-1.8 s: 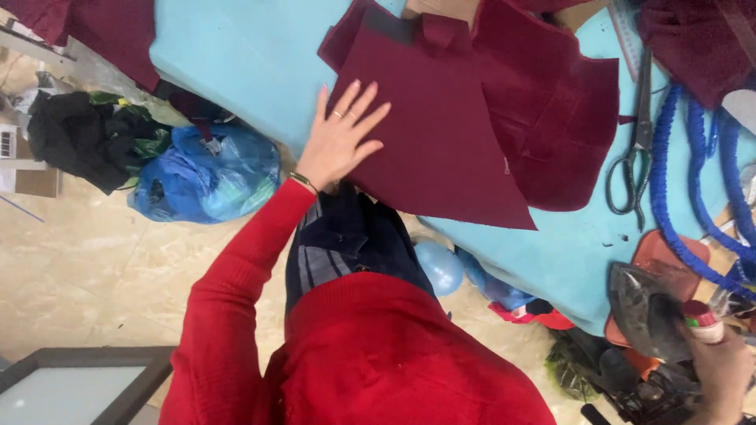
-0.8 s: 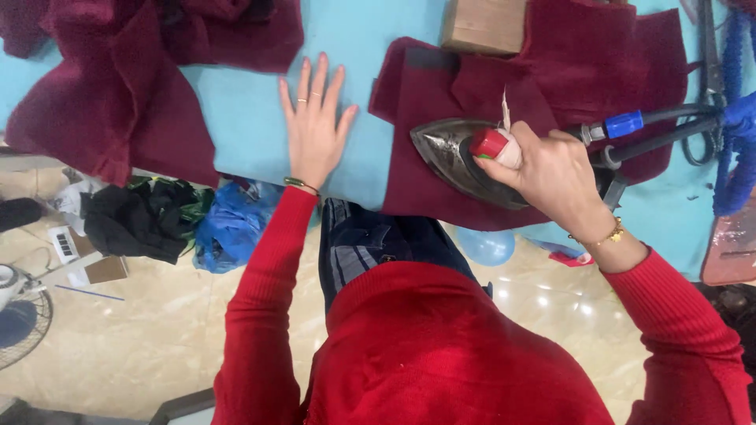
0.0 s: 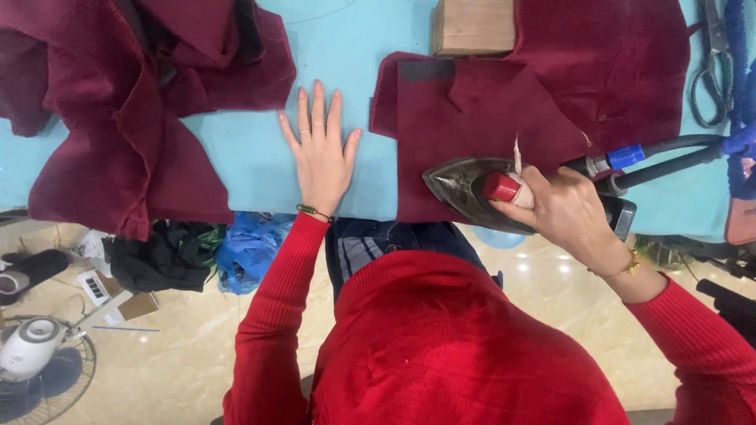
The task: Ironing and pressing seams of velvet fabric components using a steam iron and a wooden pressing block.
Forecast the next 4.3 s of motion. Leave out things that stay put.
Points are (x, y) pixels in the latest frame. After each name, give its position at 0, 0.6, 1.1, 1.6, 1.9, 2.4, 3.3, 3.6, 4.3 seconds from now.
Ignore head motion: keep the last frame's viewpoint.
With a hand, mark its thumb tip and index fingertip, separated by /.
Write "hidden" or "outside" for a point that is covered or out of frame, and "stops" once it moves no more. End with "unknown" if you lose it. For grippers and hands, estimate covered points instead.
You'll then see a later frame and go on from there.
steam iron with red-tipped handle: (514, 197) (491, 153) (571, 199) (499, 158) (500, 169) (566, 208) (540, 194) (610, 199) (498, 177)
left hand: (362, 126)/(338, 92) (361, 124)/(340, 91) (363, 124)/(342, 87) (363, 125)/(344, 90) (376, 126)/(354, 91) (375, 127)/(351, 91) (358, 122)/(339, 90) stops
right hand: (495, 201)/(530, 187) (464, 156)/(501, 140) (552, 207)/(590, 195) (454, 164)/(499, 102) (449, 172)/(486, 151) (528, 209)/(562, 170) (502, 208)/(540, 187) (592, 208)/(629, 194) (454, 185)/(487, 146)

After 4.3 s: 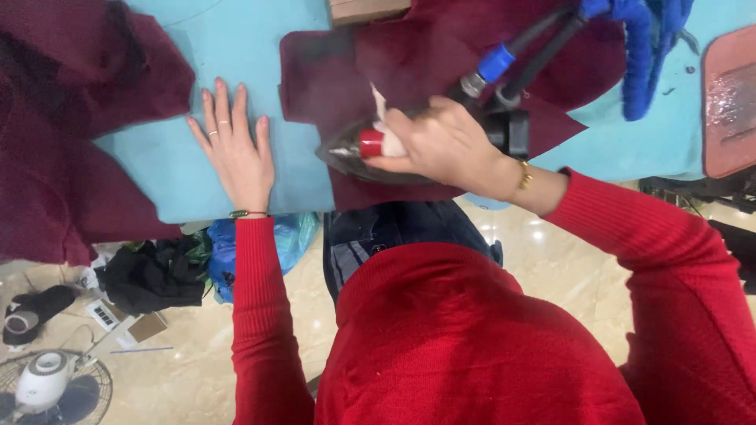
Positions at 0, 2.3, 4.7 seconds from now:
steam iron with red-tipped handle: (413, 146) outside hidden
left hand: (263, 115)/(243, 85) (404, 173)/(409, 106) unknown
right hand: (371, 161)/(395, 115) (745, 88)/(747, 80) unknown

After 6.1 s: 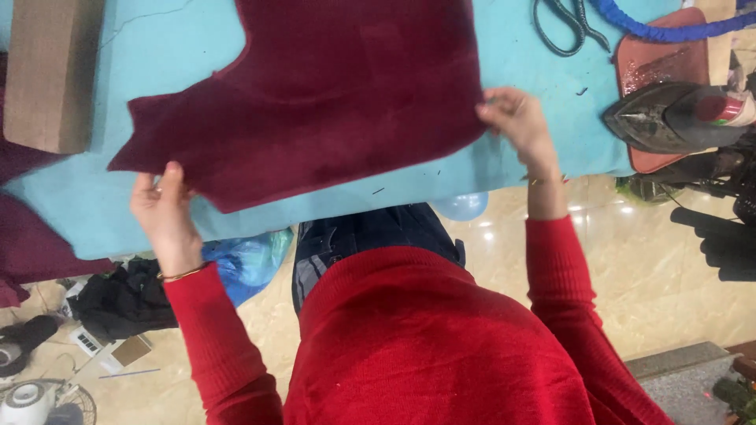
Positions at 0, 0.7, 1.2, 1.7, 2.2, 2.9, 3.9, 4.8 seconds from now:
left hand: (182, 165)/(170, 156) (449, 192)/(462, 142) (462, 185)/(468, 137) (470, 69)/(464, 57) (460, 74)/(449, 47) unknown
right hand: (480, 106)/(484, 96) (438, 6)/(464, 20) outside (471, 85)/(480, 67) (461, 95)/(468, 69) (457, 100)/(469, 69) outside (476, 156)/(494, 125)

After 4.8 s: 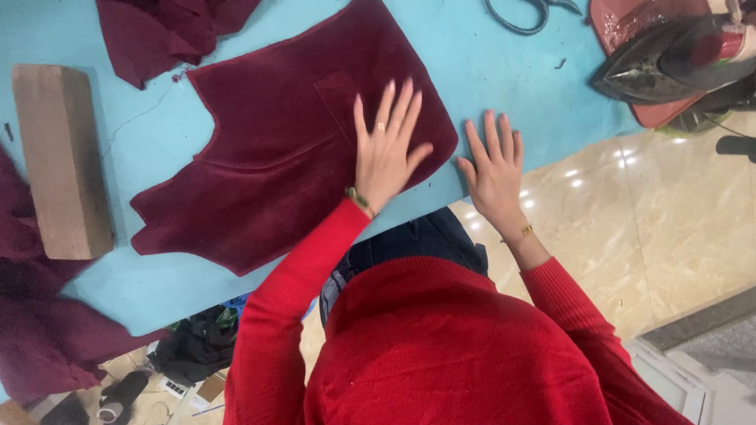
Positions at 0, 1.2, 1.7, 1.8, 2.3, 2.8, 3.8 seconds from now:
left hand: (434, 145)/(423, 93) (444, 154)/(430, 109) (442, 156)/(427, 107) (442, 156)/(427, 106) (433, 131)/(424, 106) (434, 113)/(427, 65) (407, 44)/outside
right hand: (456, 157)/(466, 121) (448, 119)/(451, 103) (434, 101)/(439, 105) (434, 100)/(439, 104) (432, 85)/(436, 92) (431, 148)/(439, 110) (441, 169)/(448, 131)

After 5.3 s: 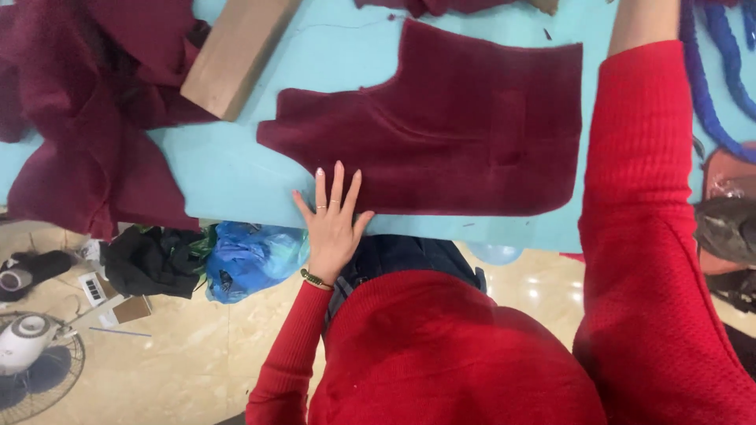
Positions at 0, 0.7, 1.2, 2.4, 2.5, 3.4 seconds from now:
burgundy velvet side piece: hidden outside (583, 272) (462, 313) (463, 317) (564, 223)
left hand: (372, 208)/(358, 171) (518, 213)/(523, 165) (575, 311)/(594, 232) (446, 320)/(438, 308) (461, 336)/(428, 311) (465, 232)/(463, 223)
right hand: (586, 74)/(623, 48) outside (615, 272)/(615, 277) (490, 330)/(510, 328) (488, 335)/(499, 322) (660, 138)/(663, 135)

